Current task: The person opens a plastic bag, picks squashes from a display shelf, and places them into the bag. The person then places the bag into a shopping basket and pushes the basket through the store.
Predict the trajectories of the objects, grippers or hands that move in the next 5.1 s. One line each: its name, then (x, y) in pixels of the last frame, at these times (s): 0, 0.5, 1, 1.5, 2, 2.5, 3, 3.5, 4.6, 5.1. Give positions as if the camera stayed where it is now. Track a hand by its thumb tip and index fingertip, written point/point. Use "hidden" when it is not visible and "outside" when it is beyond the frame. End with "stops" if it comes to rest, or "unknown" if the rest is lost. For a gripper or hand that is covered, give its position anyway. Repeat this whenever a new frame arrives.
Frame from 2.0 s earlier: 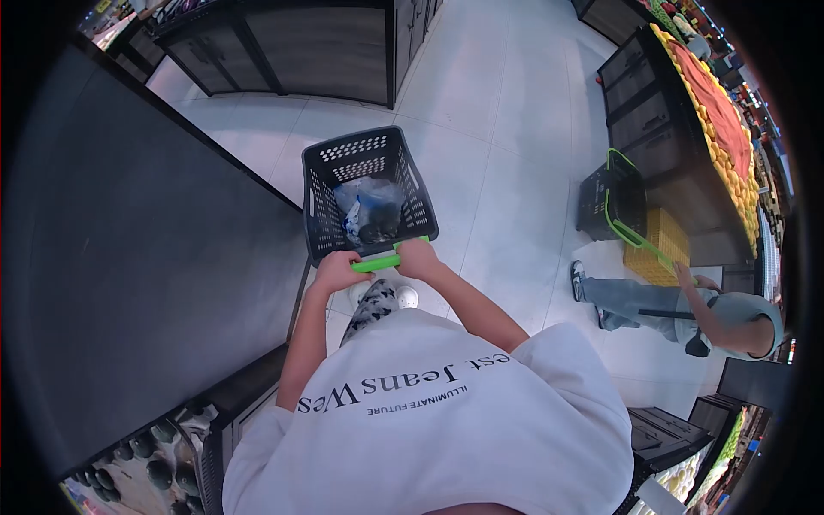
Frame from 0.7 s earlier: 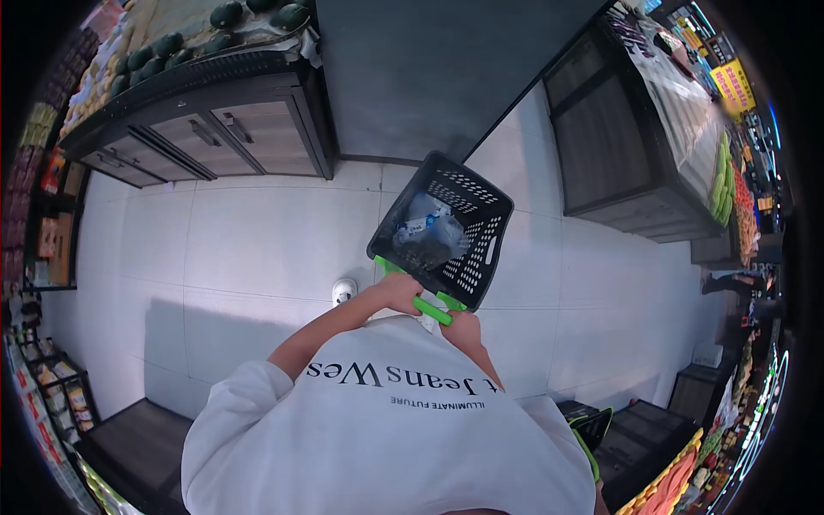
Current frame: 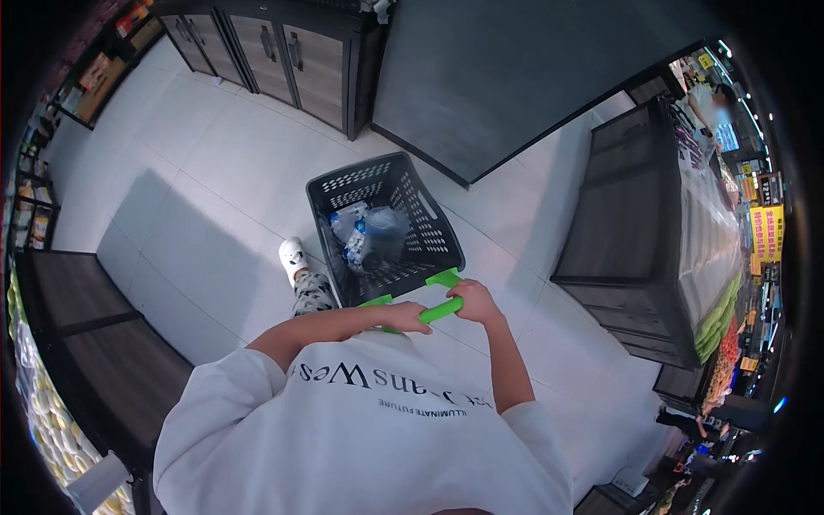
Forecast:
black shopping basket with green handle: (384, 232) (392, 367) (428, 474) (554, 172) (482, 75) outside outside outside outside outside
left hand: (429, 332)/(424, 322) (445, 449)/(440, 435) outside (636, 302)/(626, 267) (625, 205)/(608, 171) (533, 60)/(516, 43) outside outside outside outside
right hand: (456, 305)/(450, 298) (477, 414)/(472, 410) (514, 491)/(509, 485) (639, 254)/(630, 245) (619, 174)/(610, 165) (544, 63)/(533, 57) outside outside outside outside

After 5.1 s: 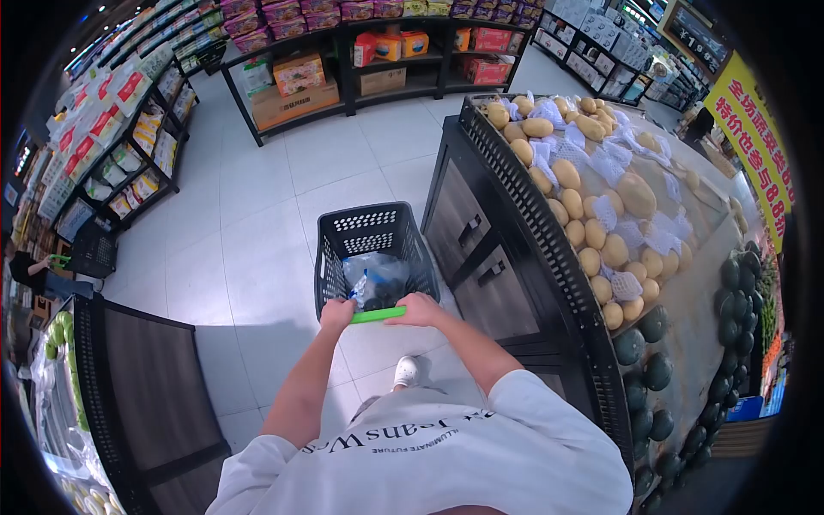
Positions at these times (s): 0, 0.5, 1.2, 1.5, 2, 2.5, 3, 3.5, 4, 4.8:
black shopping basket with green handle: (373, 260) (361, 207) (367, 157) (378, 139) (400, 122) (426, 110) (452, 105) (477, 102) (496, 104) (523, 105)
left hand: (354, 302)/(348, 305) (349, 241)/(344, 247) (350, 179)/(346, 186) (357, 159)/(352, 165) (367, 134)/(364, 139) (395, 116)/(392, 119) (429, 108)/(426, 112) (454, 105)/(450, 109) (475, 105)/(472, 109) (504, 104)/(500, 107)
right hand: (387, 326)/(401, 317) (376, 258)/(390, 253) (364, 197)/(379, 202) (365, 173)/(378, 179) (372, 146)/(382, 155) (394, 127)/(399, 137) (423, 117)/(429, 126) (451, 112)/(456, 120) (474, 111)/(480, 120) (504, 112)/(508, 120)

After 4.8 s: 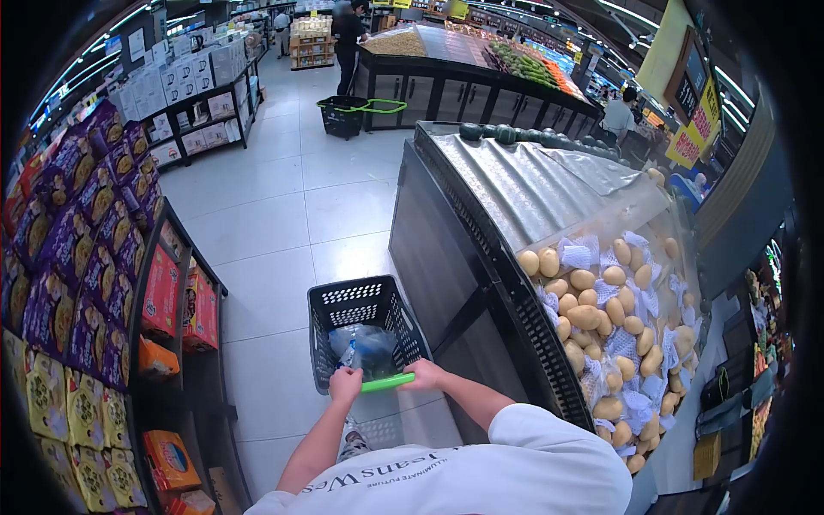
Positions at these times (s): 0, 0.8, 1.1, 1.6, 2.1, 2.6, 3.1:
black shopping basket with green handle: (364, 332) (352, 280) (353, 262) (346, 230) (344, 199) (351, 182) (361, 172)
left hand: (360, 371)/(355, 376) (346, 314)/(342, 320) (346, 295)/(342, 301) (332, 258)/(328, 265) (329, 221)/(325, 227) (337, 197)/(334, 203) (342, 187)/(338, 192)
right hand: (401, 389)/(408, 381) (381, 334)/(390, 330) (381, 311)/(388, 309) (361, 269)/(369, 270) (350, 231)/(361, 235) (352, 211)/(361, 216) (354, 195)/(362, 200)

